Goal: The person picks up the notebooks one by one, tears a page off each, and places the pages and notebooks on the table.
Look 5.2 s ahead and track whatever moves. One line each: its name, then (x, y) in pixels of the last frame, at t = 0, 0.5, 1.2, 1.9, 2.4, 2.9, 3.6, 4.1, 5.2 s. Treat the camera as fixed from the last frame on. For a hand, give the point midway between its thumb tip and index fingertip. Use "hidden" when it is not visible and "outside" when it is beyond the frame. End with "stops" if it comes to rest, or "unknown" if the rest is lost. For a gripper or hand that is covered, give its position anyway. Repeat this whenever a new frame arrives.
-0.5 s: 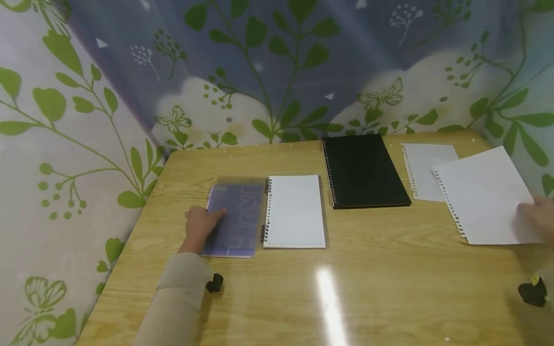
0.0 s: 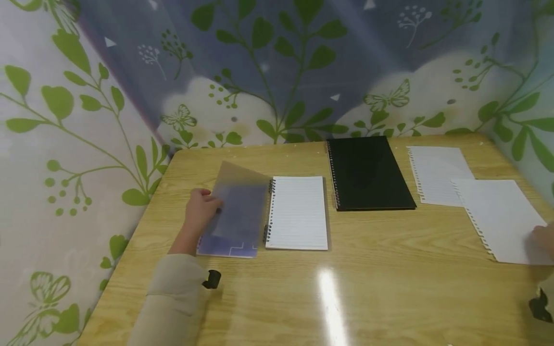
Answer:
gray spiral notebook: (281, 211) (284, 211) (291, 206) stops
black spiral notebook: (370, 173) (370, 173) (370, 173) (370, 173) (370, 173) (370, 173) (370, 175) (373, 197) (369, 207)
left hand: (219, 196) (238, 188) (296, 207) (297, 231) (297, 228) (325, 189) (341, 185) (340, 211) (336, 216)

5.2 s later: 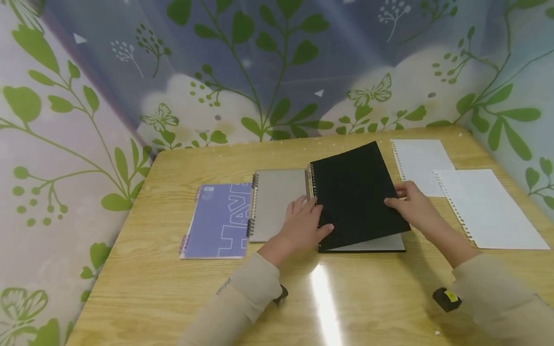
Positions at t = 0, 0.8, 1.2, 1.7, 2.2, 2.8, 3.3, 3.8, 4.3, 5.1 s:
black spiral notebook: (357, 202) (351, 210) (344, 207) (322, 206) (317, 208) (315, 209) (316, 208) hidden hidden (314, 209)
left hand: (325, 212) (314, 168) (278, 172) (248, 205) (250, 214) (287, 190) (308, 191) unknown
right hand: (382, 191) (322, 169) (353, 175) (373, 196) (370, 194) (374, 178) (377, 182) (375, 197) (378, 199) (383, 200)

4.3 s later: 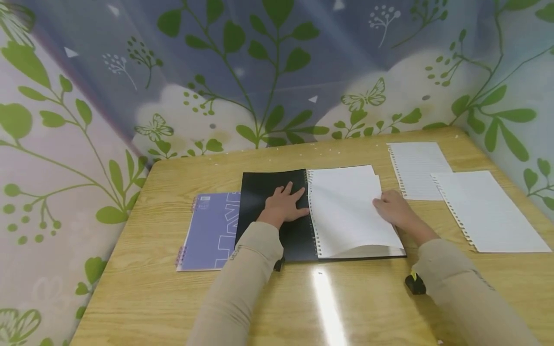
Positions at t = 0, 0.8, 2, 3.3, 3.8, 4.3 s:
large white notebook page: (351, 210) (359, 219) (362, 215) hidden hidden (451, 243)
right hand: (375, 203) (381, 205) (398, 228) unknown

